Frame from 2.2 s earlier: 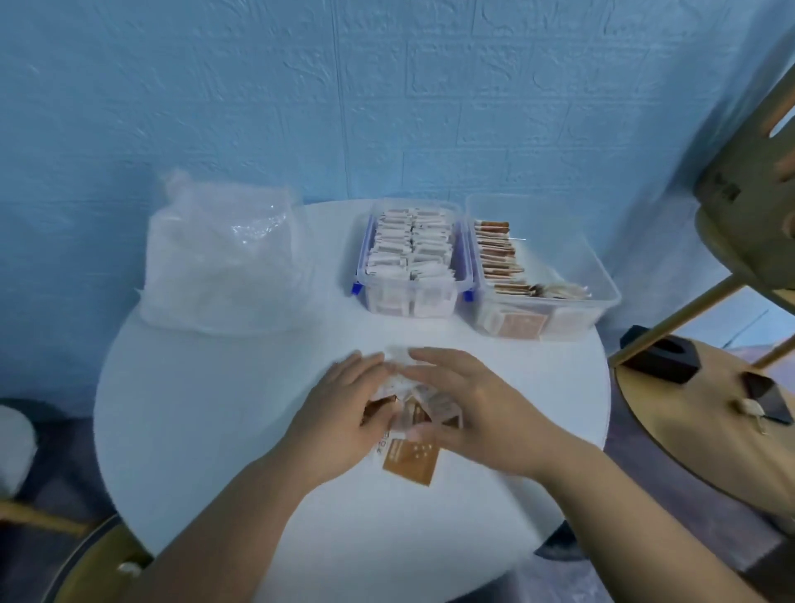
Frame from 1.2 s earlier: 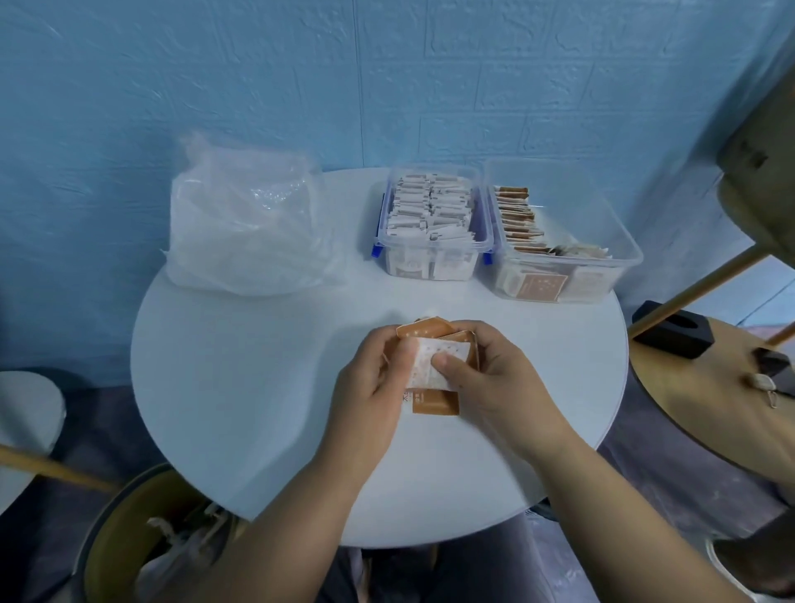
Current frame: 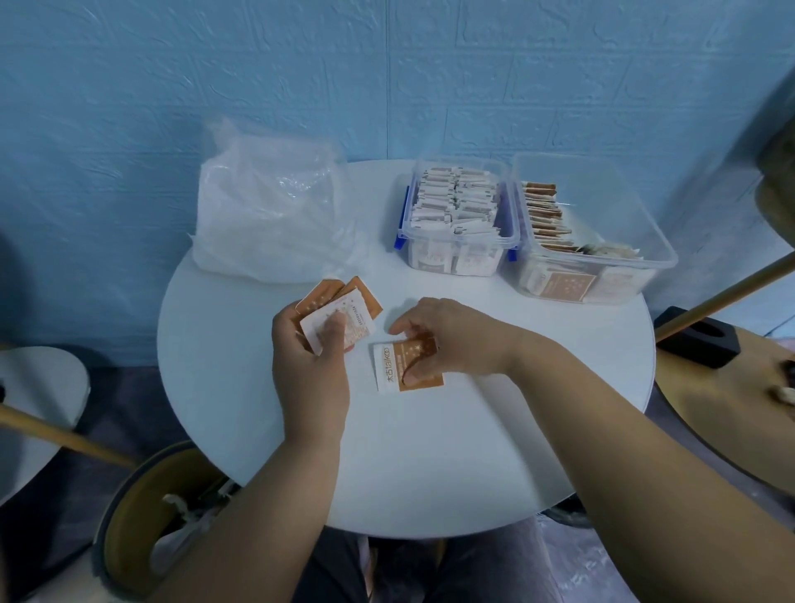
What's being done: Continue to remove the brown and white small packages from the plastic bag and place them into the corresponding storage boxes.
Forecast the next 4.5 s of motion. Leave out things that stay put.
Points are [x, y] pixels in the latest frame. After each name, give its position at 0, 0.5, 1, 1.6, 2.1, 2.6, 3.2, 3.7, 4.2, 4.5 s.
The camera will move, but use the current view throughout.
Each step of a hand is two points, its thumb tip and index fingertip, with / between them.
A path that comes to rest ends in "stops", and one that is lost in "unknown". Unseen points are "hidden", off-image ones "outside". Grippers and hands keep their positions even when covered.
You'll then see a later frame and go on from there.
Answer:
stack of brown and white packets: [366, 333] [437, 325] [486, 334] [478, 342] [479, 340] [477, 342] [488, 348] [483, 347] [597, 269] [662, 178]
left hand: [336, 305]/[320, 295] [419, 313]/[408, 294] [461, 323]/[476, 309] [464, 317]/[469, 315] [434, 316]/[435, 317] [419, 318]/[418, 319] [485, 370]/[472, 297] [470, 353]/[456, 289] [577, 280]/[578, 247] [595, 246]/[567, 219]
right hand: [403, 377]/[388, 332] [465, 364]/[471, 337] [475, 359]/[490, 293] [466, 363]/[473, 320] [477, 358]/[491, 326] [479, 359]/[485, 327] [492, 366]/[487, 295] [479, 362]/[473, 318] [589, 273]/[571, 255] [652, 187]/[646, 164]

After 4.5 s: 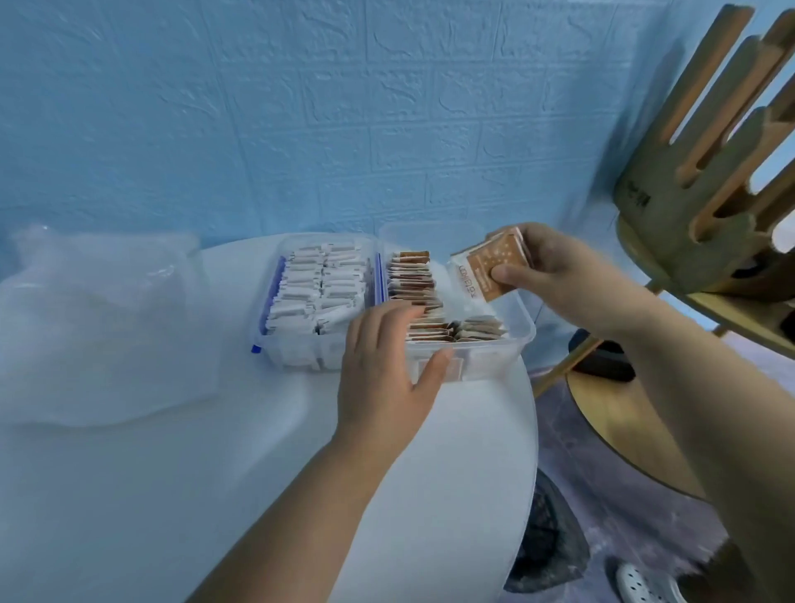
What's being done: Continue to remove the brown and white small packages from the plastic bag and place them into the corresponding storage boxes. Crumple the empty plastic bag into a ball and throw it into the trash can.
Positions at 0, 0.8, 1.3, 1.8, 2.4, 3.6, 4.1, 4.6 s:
stack of brown and white packets: [492, 265] [470, 301] [468, 308] [405, 293] stops
translucent plastic bag: [99, 326] [99, 326] [99, 326] [99, 326] [99, 326] [87, 403] [117, 462] [159, 445]
clear storage box with blue latches: [318, 298] [318, 298] [318, 298] [318, 298] [284, 297] [248, 318] stops
larger clear storage box: [452, 302] [452, 302] [452, 302] [452, 302] [411, 293] [372, 311] stops
left hand: [442, 341]/[418, 308] [418, 345]/[404, 326] [419, 345]/[407, 321] [354, 342]/[340, 324] [322, 340]/[317, 328] [210, 530]/[204, 467] outside/[119, 522] outside/[185, 525]
right hand: [490, 269]/[483, 244] [469, 308]/[453, 289] [455, 306]/[447, 305] [494, 336]/[522, 271] [443, 350]/[468, 291] [304, 490]/[298, 445] outside/[223, 547] outside/[208, 470]

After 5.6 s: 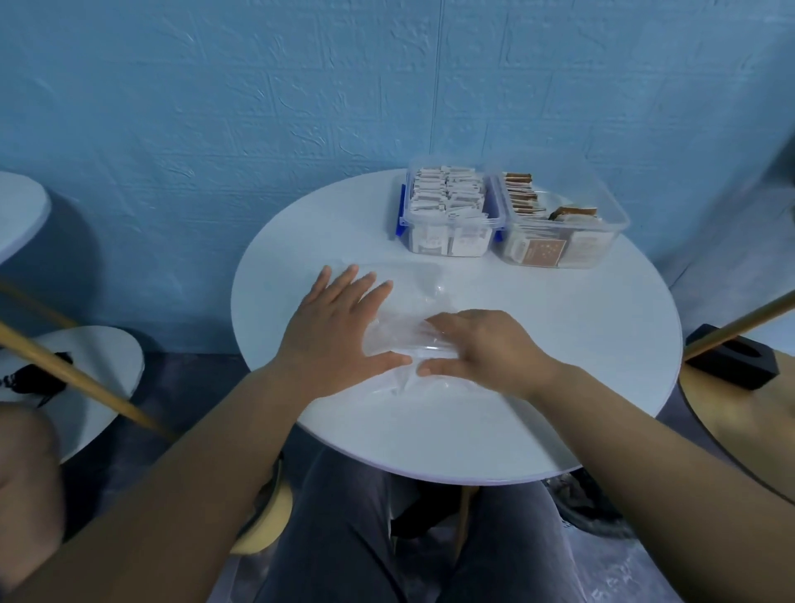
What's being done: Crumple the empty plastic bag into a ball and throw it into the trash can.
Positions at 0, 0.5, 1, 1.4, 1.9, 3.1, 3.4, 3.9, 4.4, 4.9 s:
translucent plastic bag: [404, 333] [403, 339] [425, 318] [455, 299] [496, 363] [649, 493] [618, 485] [583, 480] [582, 480] [602, 463]
left hand: [413, 354]/[390, 280] [420, 326]/[407, 280] [388, 289]/[394, 252] [412, 271]/[442, 256] [511, 373]/[508, 295] [615, 483]/[616, 467] [605, 480]/[583, 466] [560, 480]/[555, 474] [562, 483]/[554, 477] [586, 461]/[573, 444]
right hand: [415, 367]/[418, 318] [417, 331]/[414, 289] [446, 268]/[447, 281] [423, 301]/[453, 263] [499, 342]/[496, 324] [656, 499]/[644, 499] [610, 498]/[615, 496] [588, 479]/[592, 475] [589, 495]/[587, 477] [607, 475]/[602, 461]

